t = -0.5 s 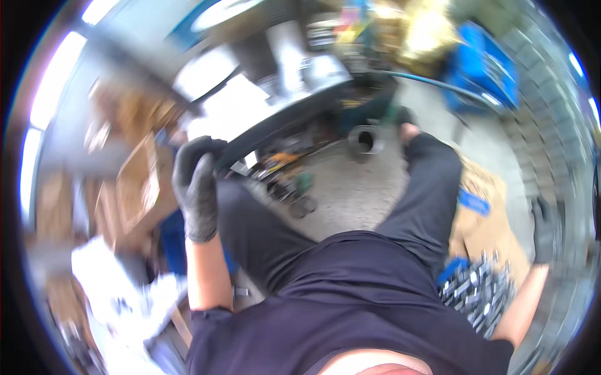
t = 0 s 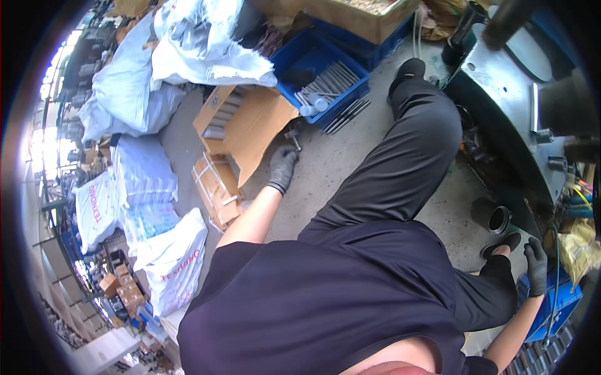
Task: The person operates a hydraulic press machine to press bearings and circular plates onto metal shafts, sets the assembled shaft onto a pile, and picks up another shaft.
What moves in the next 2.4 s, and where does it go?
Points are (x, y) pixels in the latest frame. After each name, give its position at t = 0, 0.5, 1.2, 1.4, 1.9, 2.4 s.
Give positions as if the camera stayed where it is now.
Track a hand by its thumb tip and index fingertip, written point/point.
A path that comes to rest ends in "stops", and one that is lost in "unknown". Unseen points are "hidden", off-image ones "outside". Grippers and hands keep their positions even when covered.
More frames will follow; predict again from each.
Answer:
slim dark metal shaft: (351, 117) (351, 117) (361, 115) (358, 118) (353, 138) (392, 78)
left hand: (294, 154)/(296, 151) (329, 167)/(327, 159) (355, 142)/(354, 134) (352, 147)/(354, 141) (347, 157)/(348, 149) (386, 79)/(381, 76)
right hand: (528, 248)/(530, 238) (514, 250)/(513, 245) (517, 269)/(517, 262) (519, 267)/(518, 261) (523, 261)/(523, 253) (537, 222)/(542, 207)

